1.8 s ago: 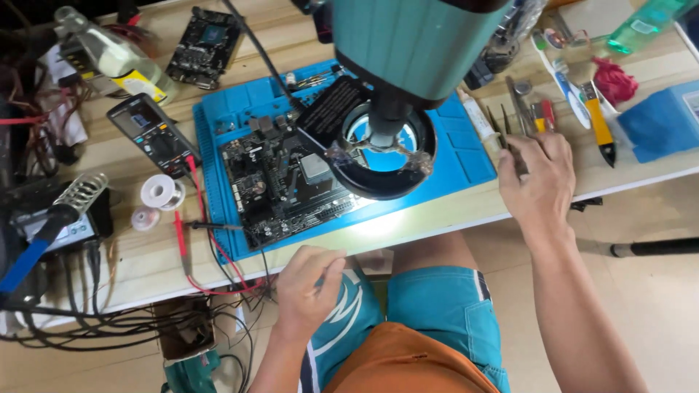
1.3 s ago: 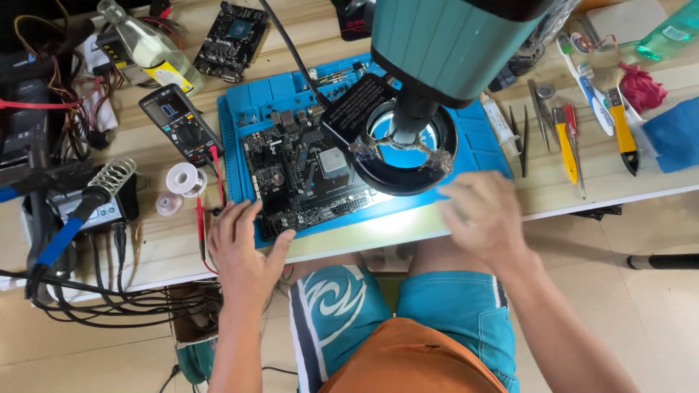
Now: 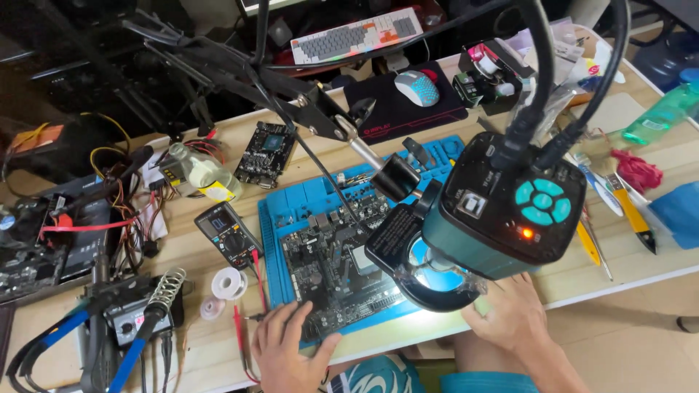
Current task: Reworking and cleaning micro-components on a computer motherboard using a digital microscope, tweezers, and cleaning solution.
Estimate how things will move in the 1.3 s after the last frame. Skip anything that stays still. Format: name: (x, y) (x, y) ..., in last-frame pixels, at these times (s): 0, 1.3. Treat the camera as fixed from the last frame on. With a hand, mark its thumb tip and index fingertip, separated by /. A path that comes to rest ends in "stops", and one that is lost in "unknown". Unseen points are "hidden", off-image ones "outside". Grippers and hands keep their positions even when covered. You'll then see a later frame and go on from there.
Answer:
right hand: (472, 302)/(475, 283) (487, 297)/(479, 292)

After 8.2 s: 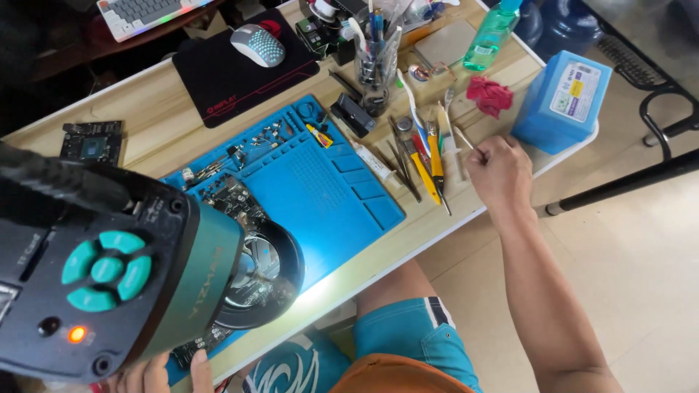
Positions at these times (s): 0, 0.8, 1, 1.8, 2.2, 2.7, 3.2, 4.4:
white cotton swab: (464, 139) (423, 238) (413, 255) (408, 296) (403, 306) (395, 312) (384, 317) (413, 308)
left hand: (197, 350)/(167, 349) (394, 288)/(395, 275) (393, 266)/(381, 244) (398, 295)/(395, 288) (392, 312)/(392, 306) (380, 328)/(381, 321) (366, 330)/(360, 327) (23, 198)/outside
right hand: (484, 159)/(480, 165) (426, 248)/(421, 252) (414, 265)/(412, 267) (419, 293)/(414, 317) (416, 291)/(418, 319) (410, 298)/(409, 316) (402, 308)/(399, 316) (425, 309)/(415, 318)

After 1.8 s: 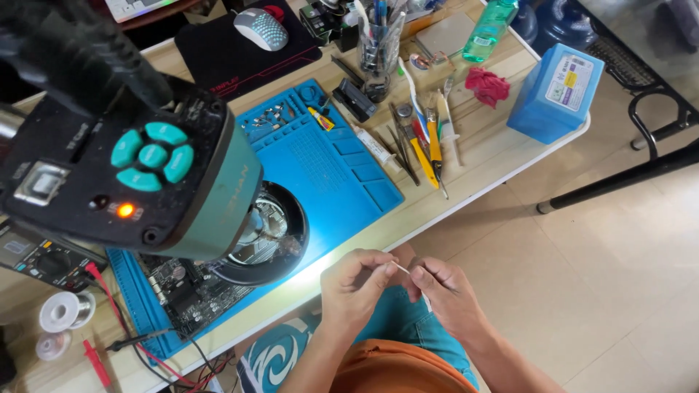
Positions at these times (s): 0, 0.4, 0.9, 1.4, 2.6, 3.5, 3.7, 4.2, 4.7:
white cotton swab: (403, 270) (398, 282) (390, 287) (379, 292) (406, 289) (393, 294) (371, 308) (339, 325) (338, 326)
clear glass bottle with yellow label: outside outside outside outside outside outside (299, 384) (309, 354) (313, 343)
left hand: (394, 267)/(391, 261) (388, 284)/(388, 279) (376, 297)/(377, 291) (363, 299)/(357, 298) (20, 168)/outside outside/(206, 370) outside/(297, 345) (315, 360)/(305, 326) (309, 363)/(302, 329)
right hand: (414, 268)/(408, 293) (411, 270)/(412, 297) (404, 277)/(403, 295) (397, 286)/(393, 294) (418, 289)/(409, 299) (408, 290)/(399, 293) (386, 300)/(378, 298) (363, 304)/(345, 306) (349, 328)/(347, 315)

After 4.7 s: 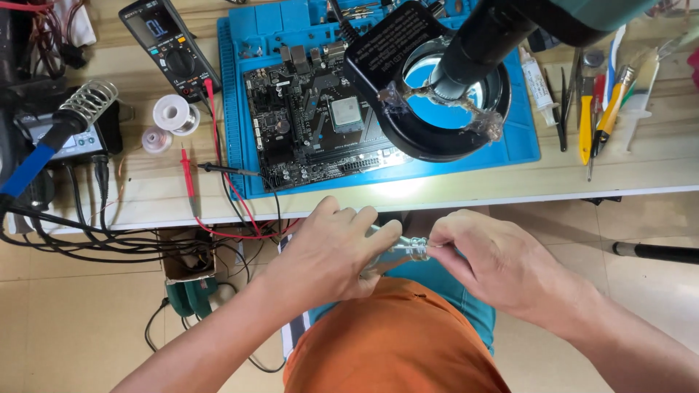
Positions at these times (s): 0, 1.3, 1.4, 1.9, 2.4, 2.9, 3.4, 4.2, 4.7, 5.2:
clear glass bottle with yellow label: (384, 251) (380, 260) (381, 255) (344, 242) (332, 233) (326, 234) (327, 234) (324, 237) stops
left hand: (375, 267)/(388, 233) (365, 276)/(392, 237) (368, 271)/(395, 227) (359, 264)/(350, 209) (351, 256)/(337, 204) (348, 255)/(335, 199) (348, 253)/(337, 196) (348, 254)/(336, 197) stops
right hand: (434, 254)/(439, 241) (429, 252)/(432, 254) (434, 247)/(435, 246) (456, 162)/(470, 174) (430, 156)/(428, 164) (436, 150)/(436, 158) (440, 159)/(436, 178) (429, 161)/(433, 169) (440, 158)/(436, 160) (443, 163)/(445, 162)

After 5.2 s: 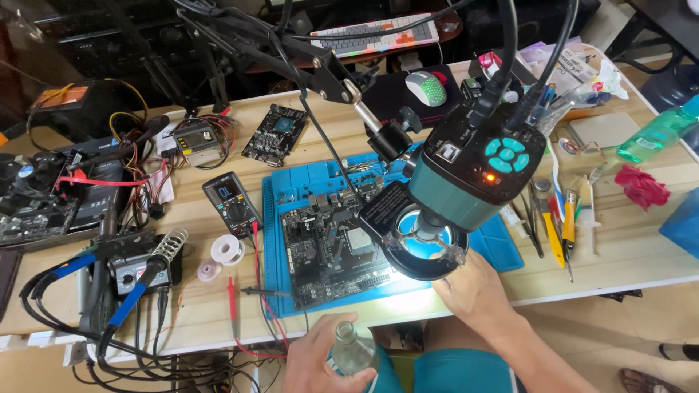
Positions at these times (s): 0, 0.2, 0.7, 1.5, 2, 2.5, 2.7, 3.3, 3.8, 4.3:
right hand: (445, 275)/(446, 274) (437, 272)/(439, 279) (449, 277)/(457, 281) (440, 277)/(449, 286) (437, 274)/(433, 270) (449, 272)/(455, 275) (448, 279)/(458, 288) (455, 277)/(469, 286) (456, 272)/(463, 280) (438, 270)/(437, 262)

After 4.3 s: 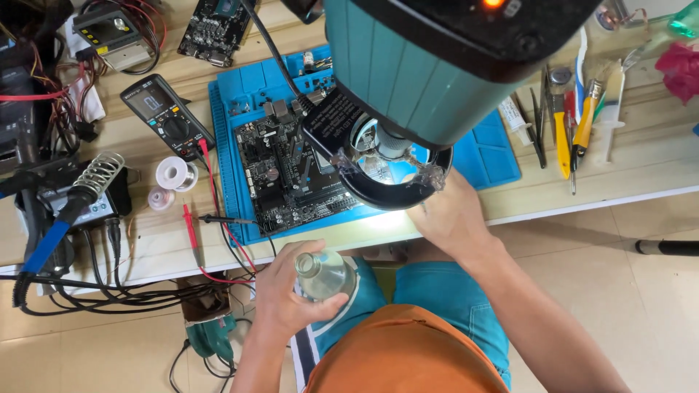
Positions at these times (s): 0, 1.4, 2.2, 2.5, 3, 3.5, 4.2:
right hand: (417, 190)/(416, 181) (409, 187)/(409, 173) (407, 193)/(406, 174) (414, 197)/(415, 183) (415, 202)/(417, 195) (415, 205)/(411, 196) (416, 210)/(422, 207)

